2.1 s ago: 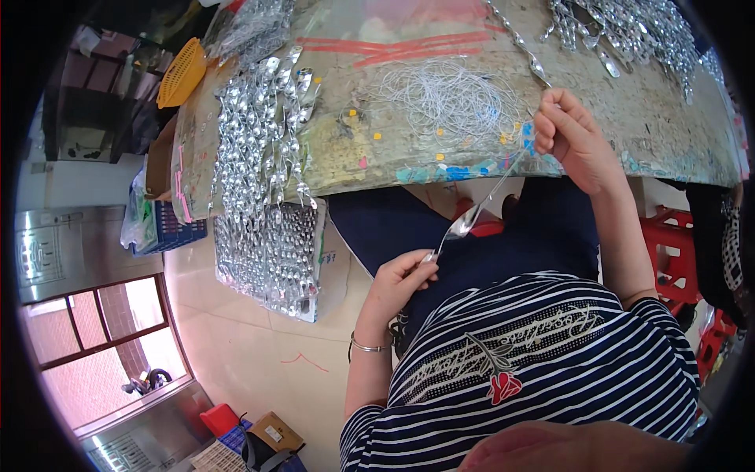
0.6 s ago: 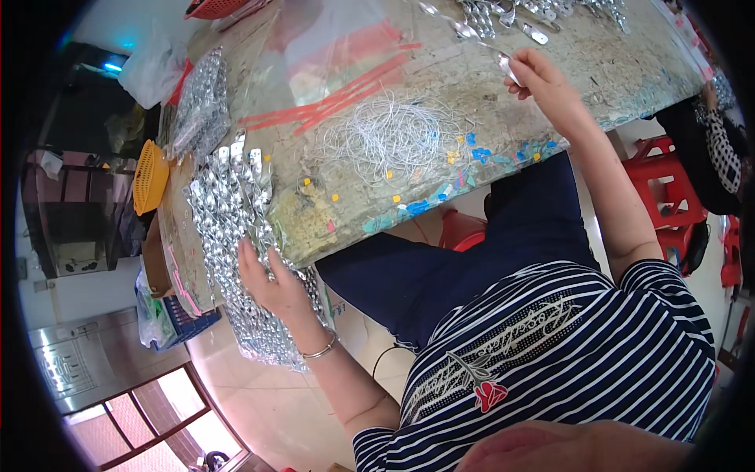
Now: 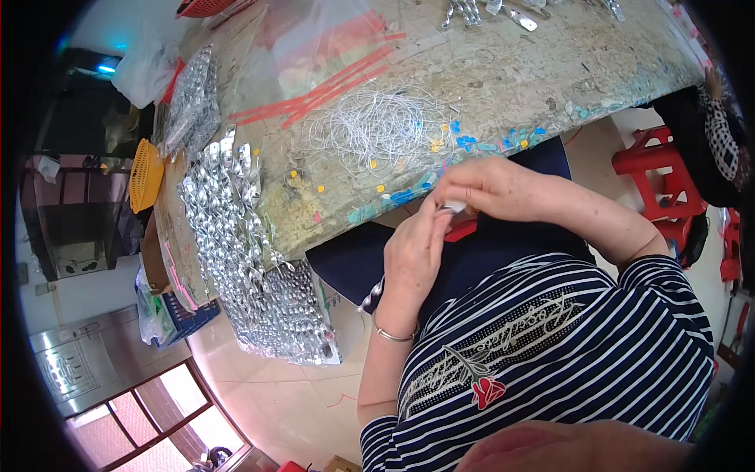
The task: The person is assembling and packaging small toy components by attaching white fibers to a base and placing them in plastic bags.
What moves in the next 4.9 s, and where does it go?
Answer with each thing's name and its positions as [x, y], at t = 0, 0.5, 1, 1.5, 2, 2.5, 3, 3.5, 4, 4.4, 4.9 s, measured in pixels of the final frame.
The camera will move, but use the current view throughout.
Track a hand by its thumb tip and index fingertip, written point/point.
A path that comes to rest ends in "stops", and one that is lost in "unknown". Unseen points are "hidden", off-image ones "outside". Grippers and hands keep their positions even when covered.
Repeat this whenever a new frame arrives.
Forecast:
twisted silver strip: [449, 208] [424, 226] [424, 231] [419, 234] [412, 236] [389, 229] [382, 234] [384, 223] [390, 224] [402, 232] [409, 237]
left hand: [445, 219]/[436, 195] [423, 240]/[428, 240] [421, 245]/[428, 241] [418, 251]/[422, 248] [413, 251]/[416, 246] [414, 240]/[407, 221] [405, 238]/[404, 233] [389, 240]/[397, 228] [396, 243]/[388, 219] [414, 247]/[399, 217] [416, 250]/[405, 222]
right hand: [451, 198]/[445, 200] [464, 120]/[459, 109] [461, 122]/[460, 113] [502, 49]/[490, 48] [610, 9]/[611, 15] [417, 178]/[399, 181] [408, 218]/[398, 214] [419, 220]/[423, 222] [416, 212]/[422, 215] [414, 217]/[421, 219] [415, 225]/[415, 221]

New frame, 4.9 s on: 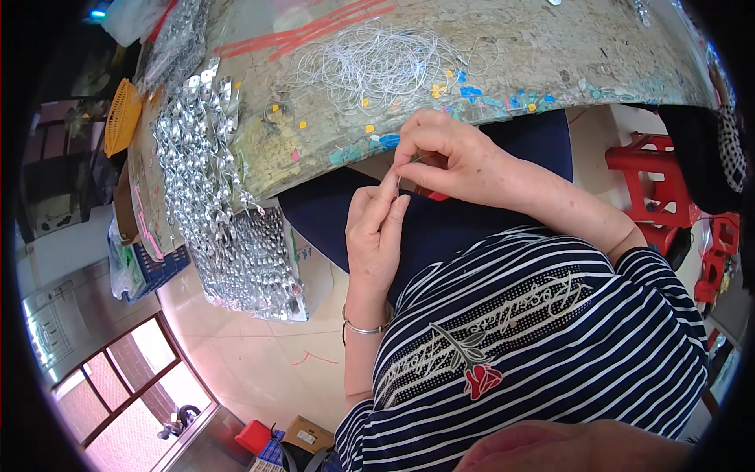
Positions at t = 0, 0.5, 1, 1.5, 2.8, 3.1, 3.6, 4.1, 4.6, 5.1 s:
twisted silver strip: [398, 184] [403, 186] [409, 188] [398, 203] [401, 210] [340, 277] [411, 211] [336, 283] stops
white string: [410, 163] [414, 164] [411, 178] [406, 190] [419, 154] [424, 154] [409, 177] [411, 177] [406, 164] [415, 172]
left hand: [402, 200]/[394, 167] [406, 206]/[400, 170] [409, 207]/[407, 179] [394, 197]/[395, 185] [408, 181]/[411, 171] [413, 184]/[419, 175] [413, 185]/[419, 175] [416, 186]/[419, 176] [402, 180]/[403, 169] [411, 184]/[413, 175]
right hand: [406, 171]/[406, 166] [413, 178]/[412, 170] [406, 163]/[411, 170] [418, 177]/[418, 172] [435, 130]/[437, 131] [438, 118]/[434, 120] [423, 176]/[421, 171] [418, 171]/[420, 169] [421, 154]/[412, 154] [421, 164]/[417, 165]

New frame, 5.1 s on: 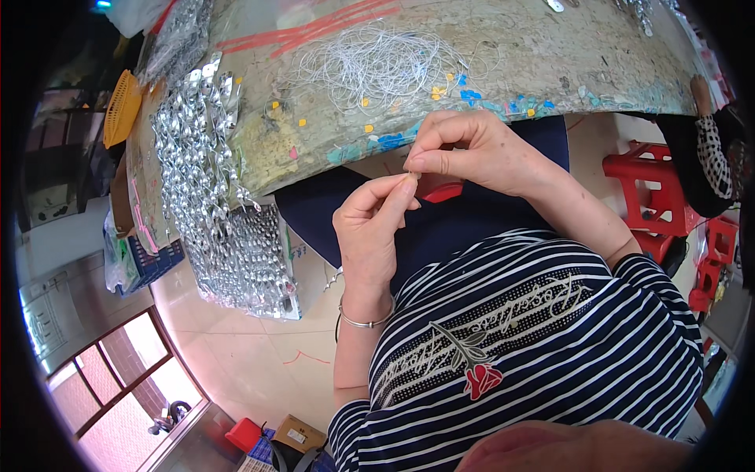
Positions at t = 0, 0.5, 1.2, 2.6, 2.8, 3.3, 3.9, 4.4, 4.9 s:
white string: [413, 173] [410, 171] [414, 171] [410, 172] [410, 174] [415, 172] [429, 163] [413, 165] [407, 190]
right hand: [418, 165]/[415, 167] [418, 159]/[413, 163] [420, 159]/[410, 162] [422, 160]/[409, 164] [421, 173]/[407, 170] [424, 162]/[431, 158] [451, 131]/[452, 148] [432, 160]/[434, 167] [426, 192]/[422, 189]

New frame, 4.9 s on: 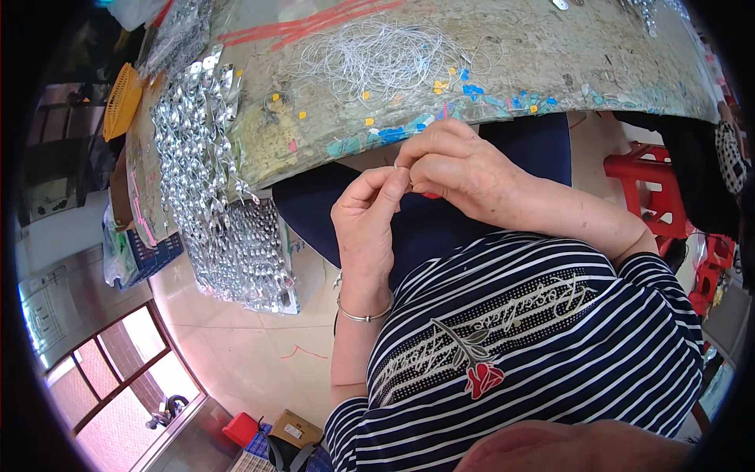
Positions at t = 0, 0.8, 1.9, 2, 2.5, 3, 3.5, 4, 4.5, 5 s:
twisted silver strip: [337, 280] [337, 273] [338, 273] [338, 273] [339, 272] [337, 270] [335, 273] [333, 271] [329, 273] [403, 199]
white string: [408, 183] [402, 168] [404, 172] [404, 172] [410, 170] [413, 174] [413, 182] [432, 173] [438, 176] hidden
left hand: [403, 175]/[406, 170] [408, 182]/[407, 179] [402, 181]/[405, 176] [403, 181]/[406, 176] [409, 186]/[411, 179] [411, 185]/[410, 175] [413, 192]/[413, 184] [417, 197]/[418, 188] [427, 208]/[432, 200] [392, 246]/[394, 229]
right hand: [427, 185]/[423, 182] [416, 155]/[417, 156] [420, 176]/[424, 174] [420, 176]/[424, 174] [418, 171]/[421, 174] [415, 169]/[417, 173] [414, 172]/[414, 179] [442, 120]/[439, 130] [442, 129]/[443, 136] [500, 24]/[496, 33]

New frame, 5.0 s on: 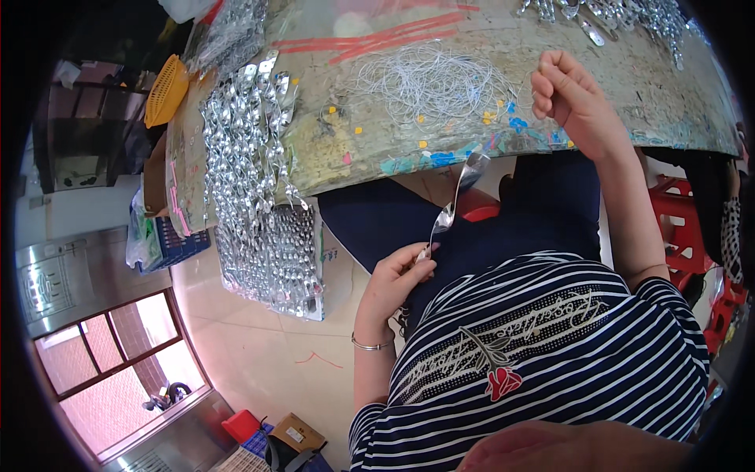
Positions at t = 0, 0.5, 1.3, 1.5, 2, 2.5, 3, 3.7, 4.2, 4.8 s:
twisted silver strip: [445, 219] [323, 158] hidden hidden hidden hidden hidden hidden hidden hidden
twisted silver strip: [590, 31] [590, 31] [590, 31] [590, 31] [579, 31] [506, 168] [473, 181] [446, 182] [426, 190] [441, 192]
left hand: [431, 263]/[434, 247] [317, 241]/[319, 234] [251, 206]/[232, 183] [265, 212]/[242, 198] [323, 216]/[313, 200] [457, 189]/[439, 154] [457, 201]/[464, 190] [444, 205]/[446, 185] [445, 200]/[447, 201] [455, 205]/[456, 204]
right hand: [548, 65]/[543, 72] [534, 61]/[518, 64] [574, 67]/[561, 69] [589, 43]/[587, 36] [575, 44]/[578, 48] [546, 126]/[536, 131] [534, 72]/[531, 63] [515, 112]/[516, 119] [478, 173]/[485, 176] [473, 203]/[459, 178]

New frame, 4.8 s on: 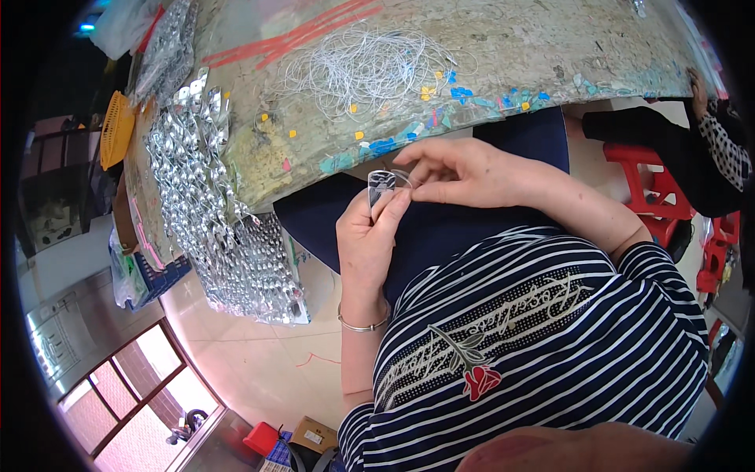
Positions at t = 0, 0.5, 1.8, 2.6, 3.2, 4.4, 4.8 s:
twisted silver strip: [380, 188] [381, 190] [374, 184] [380, 189] [378, 199] [421, 175] [452, 157]
white string: [403, 177] [415, 180] [394, 173] [390, 160] [386, 170] hidden hidden
left hand: [402, 196]/[405, 194] [406, 202]/[405, 201] [382, 198]/[381, 172] [388, 202]/[388, 185] [385, 209]/[388, 198] [411, 175]/[410, 191] [445, 174]/[445, 172]
right hand: [421, 191]/[402, 166] [413, 198]/[401, 178] [411, 175]/[412, 176] [407, 159]/[406, 154] [401, 166]/[402, 162] [431, 186]/[432, 189] [457, 194]/[456, 199]

